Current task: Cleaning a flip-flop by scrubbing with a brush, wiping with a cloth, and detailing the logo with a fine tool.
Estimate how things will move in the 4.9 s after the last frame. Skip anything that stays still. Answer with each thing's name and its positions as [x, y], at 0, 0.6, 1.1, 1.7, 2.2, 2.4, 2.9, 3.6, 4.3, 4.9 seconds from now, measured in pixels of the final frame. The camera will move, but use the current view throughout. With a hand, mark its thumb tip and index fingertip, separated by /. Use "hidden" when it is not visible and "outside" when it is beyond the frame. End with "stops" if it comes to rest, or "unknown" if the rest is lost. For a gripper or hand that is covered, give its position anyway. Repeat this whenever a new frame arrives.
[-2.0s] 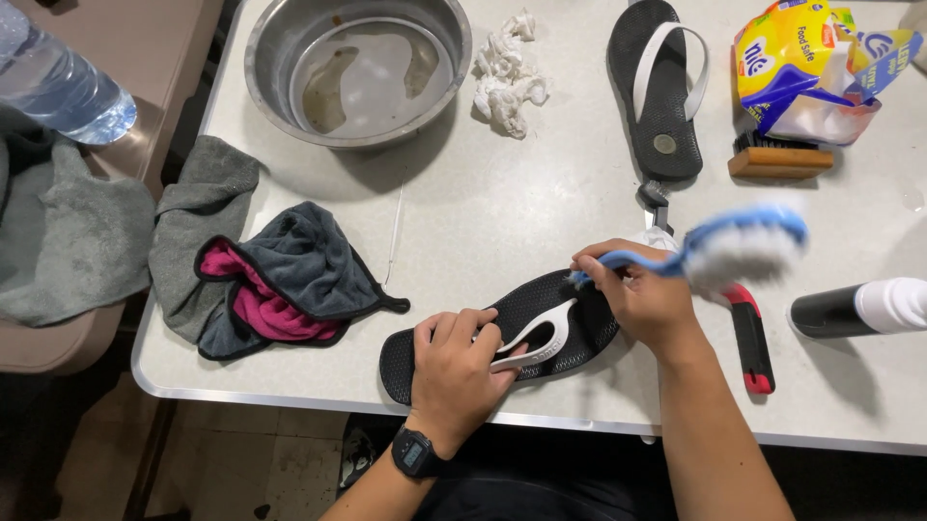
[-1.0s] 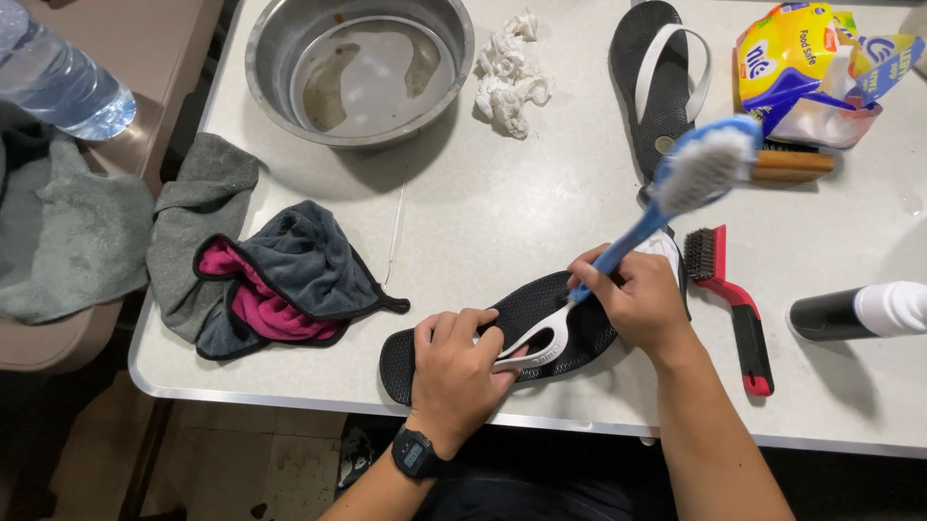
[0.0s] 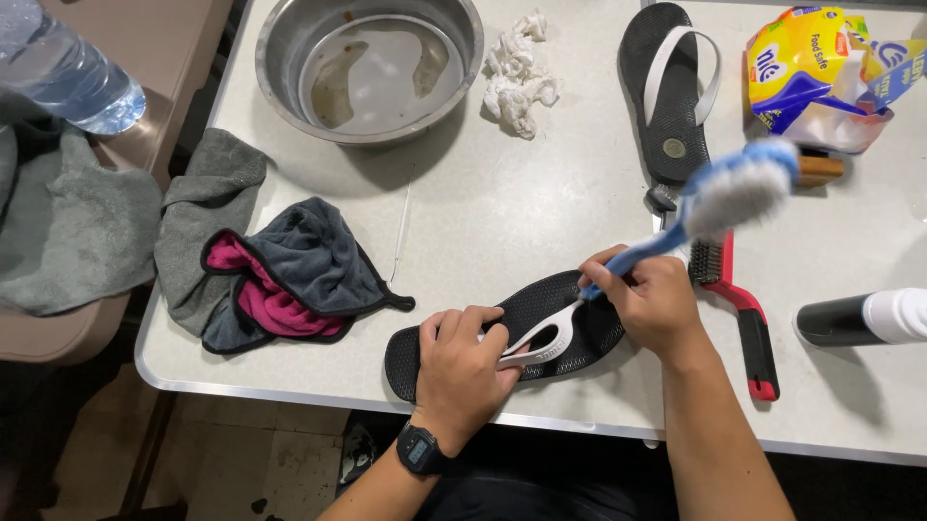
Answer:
black flip-flop with white strap: [511, 336] [511, 333] [511, 333] [511, 331] [487, 299] [484, 303] [481, 300] [483, 297] [481, 295] [499, 296]
blue double-ended brush: [668, 239] [641, 209] [650, 217] [685, 264] [742, 275] [714, 251] [715, 271] [734, 261] [715, 276] [695, 245]
left hand: [526, 345]/[499, 350] [521, 345]/[499, 348] [512, 353]/[499, 348] [510, 350]/[497, 345] [498, 310]/[468, 304] [501, 309]/[467, 305] [478, 307]/[465, 300] [491, 306]/[469, 294] [473, 337]/[451, 244] [457, 366]/[411, 299]
right hand: [590, 264]/[583, 286] [595, 262]/[588, 288] [591, 264]/[584, 285] [595, 257]/[585, 266] [601, 239]/[586, 238] [598, 249]/[589, 252] [602, 269]/[590, 276] [615, 244]/[611, 245] [606, 292]/[598, 297] [631, 256]/[622, 238]

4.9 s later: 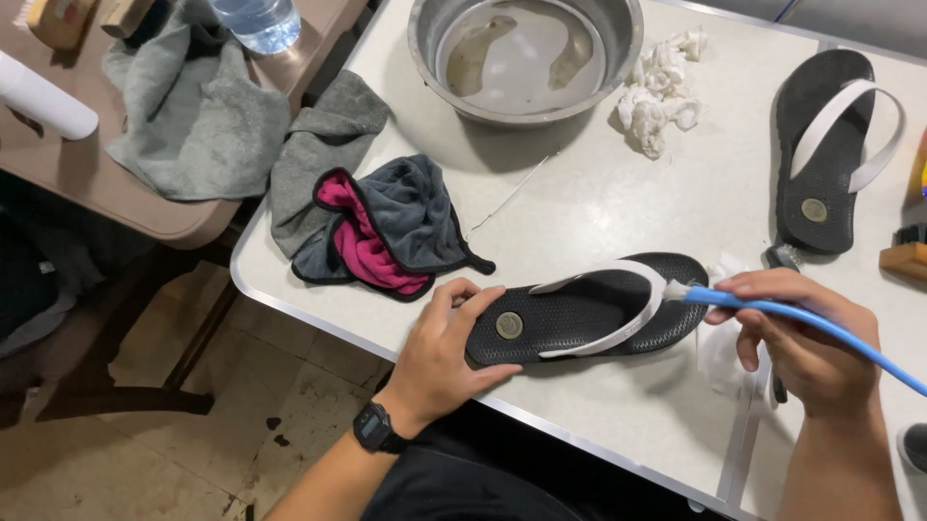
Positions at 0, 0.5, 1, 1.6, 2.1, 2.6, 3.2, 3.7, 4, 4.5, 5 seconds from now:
black flip-flop with white strap: [587, 313] [594, 314] [596, 315] [599, 318] stops
blue double-ended brush: [826, 326] [652, 311] [629, 338] [616, 347] [603, 325] [585, 303] [628, 309] [610, 305] [617, 325] [603, 305] [609, 311]
left hand: [523, 366]/[499, 288] [545, 387]/[507, 293] [522, 388]/[504, 300] [525, 389]/[506, 300] [524, 387]/[506, 301] [526, 386]/[507, 301] [524, 384]/[507, 299] [523, 387]/[503, 277] [524, 385]/[499, 272] [524, 387]/[493, 268] [524, 392]/[489, 266]
right hand: [744, 315]/[737, 293] [542, 290]/[544, 304] [537, 301]/[539, 320] [526, 318]/[537, 335] [528, 322]/[537, 343] [537, 314]/[544, 333] [543, 296]/[545, 319] [532, 306]/[536, 320] [524, 291]/[521, 305] [509, 304]/[506, 316] [508, 307]/[502, 324]

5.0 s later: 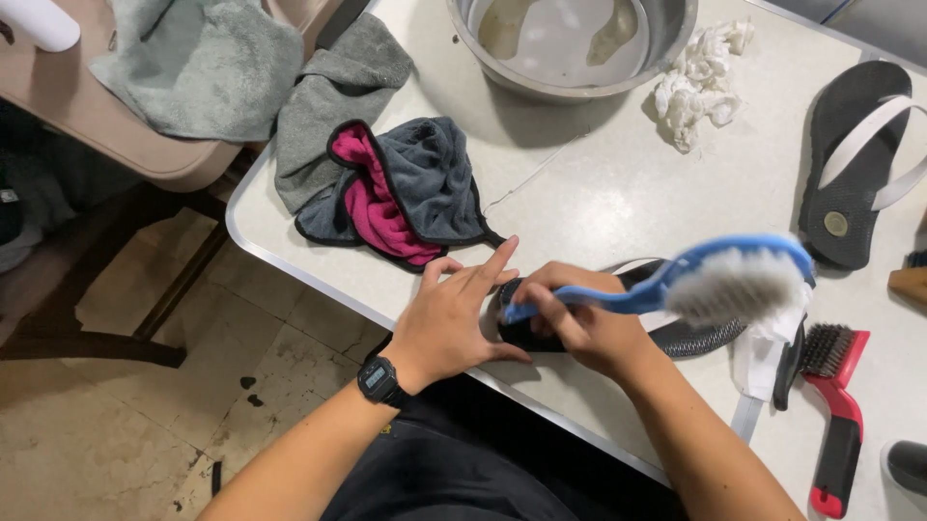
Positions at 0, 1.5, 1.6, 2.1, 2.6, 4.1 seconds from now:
blue double-ended brush: [637, 300] [651, 280] [638, 277] [656, 299] [615, 280] [650, 269]
right hand: [532, 285]/[521, 302] [543, 262]/[531, 280] [534, 289]/[531, 309] [558, 257]/[540, 275] [533, 296]/[532, 321] [579, 251]/[564, 274]

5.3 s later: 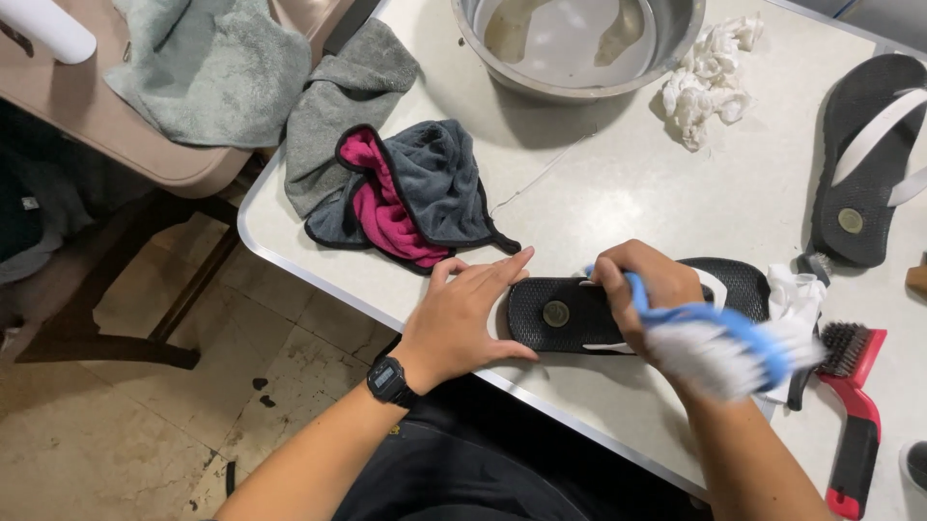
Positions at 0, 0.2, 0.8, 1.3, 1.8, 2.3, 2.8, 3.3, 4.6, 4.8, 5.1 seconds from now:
blue double-ended brush: [652, 313] [706, 277] [686, 297] [631, 249] [627, 262] [605, 243] [589, 259] [595, 293] [638, 282] [675, 242] [796, 246]
left hand: [538, 364]/[528, 249] [538, 365]/[527, 250] [539, 366]/[528, 251] [536, 365]/[530, 252] [537, 366]/[532, 253] [541, 362]/[535, 269] [542, 359]/[533, 273] [544, 361]/[534, 275] stops
right hand: [599, 261]/[594, 274] [604, 261]/[589, 292] [595, 255]/[590, 282] [568, 284]/[578, 307] [573, 285]/[582, 314] [585, 285]/[592, 316] [577, 285]/[592, 309] [552, 304]/[558, 321] [575, 279]/[583, 299] [598, 272]/[602, 307] [725, 231]/[699, 276]

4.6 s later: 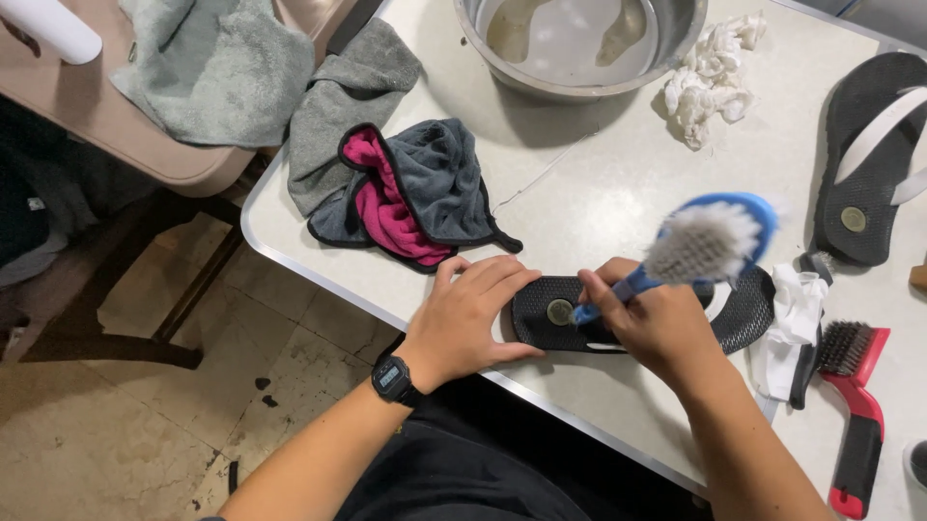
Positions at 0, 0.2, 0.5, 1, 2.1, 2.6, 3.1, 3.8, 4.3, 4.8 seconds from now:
black flip-flop with white strap: [643, 310] [643, 310] [643, 310] [640, 301] [638, 298] [629, 273] [637, 261] [631, 279] stops
blue double-ended brush: [642, 279] [679, 239] [802, 240] [728, 204] [736, 180] [804, 215] [795, 317] [733, 190] stops
left hand: [545, 358]/[538, 273] [543, 357]/[538, 273] [545, 353]/[538, 278] [541, 350]/[537, 289] [542, 317]/[548, 282] [554, 340]/[575, 339] [550, 315]/[547, 281] stops
right hand: [579, 276]/[587, 296] [602, 269]/[605, 304] [730, 227]/[704, 273] [687, 226]/[690, 273] [701, 226]/[702, 267] [796, 247]/[795, 293] [820, 311]/[823, 321] [685, 234]/[663, 270] [680, 233]/[658, 271] [677, 236]/[659, 272]

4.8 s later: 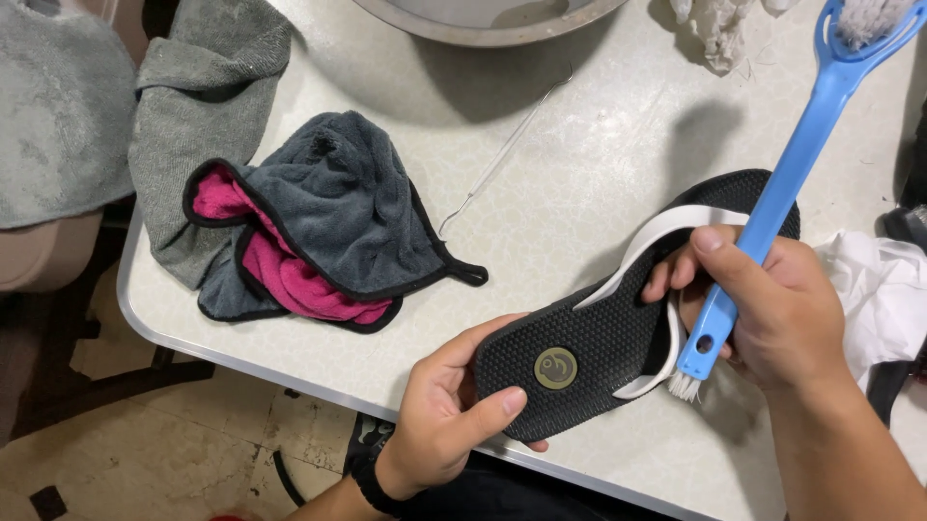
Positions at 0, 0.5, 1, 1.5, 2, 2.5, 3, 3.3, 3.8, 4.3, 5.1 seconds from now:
black flip-flop with white strap: [637, 311] [615, 308] [596, 289] [627, 311] [632, 332] [649, 311] [659, 283] [688, 212] [713, 156] stops
blue double-ended brush: [789, 174] outside [857, 153] stops
thin white-handled metal pick: [503, 153] [503, 153] [503, 153] [503, 153] [502, 194] [827, 382] [774, 390] [843, 289] [826, 259] [800, 256] [792, 252]
white wipe cloth: [873, 307] [873, 307] [871, 349] [920, 315] stops
left hand: [523, 396]/[531, 324] [502, 380]/[495, 306] [490, 372]/[481, 295] [536, 386]/[532, 313] [540, 415]/[546, 329] [547, 406]/[550, 310] [546, 381]/[542, 293] [582, 302]/[592, 234] [592, 252]/[602, 180] stops
right hand: [703, 231]/[681, 281] [919, 171]/[894, 194] [919, 257]/[920, 237] [730, 298]/[725, 284] [540, 151]/[535, 162] [732, 370]/[716, 362] [669, 380]/[656, 358] [710, 283]/[688, 268] [703, 250]/[706, 240] [699, 252]/[698, 242] [683, 252]/[682, 240]

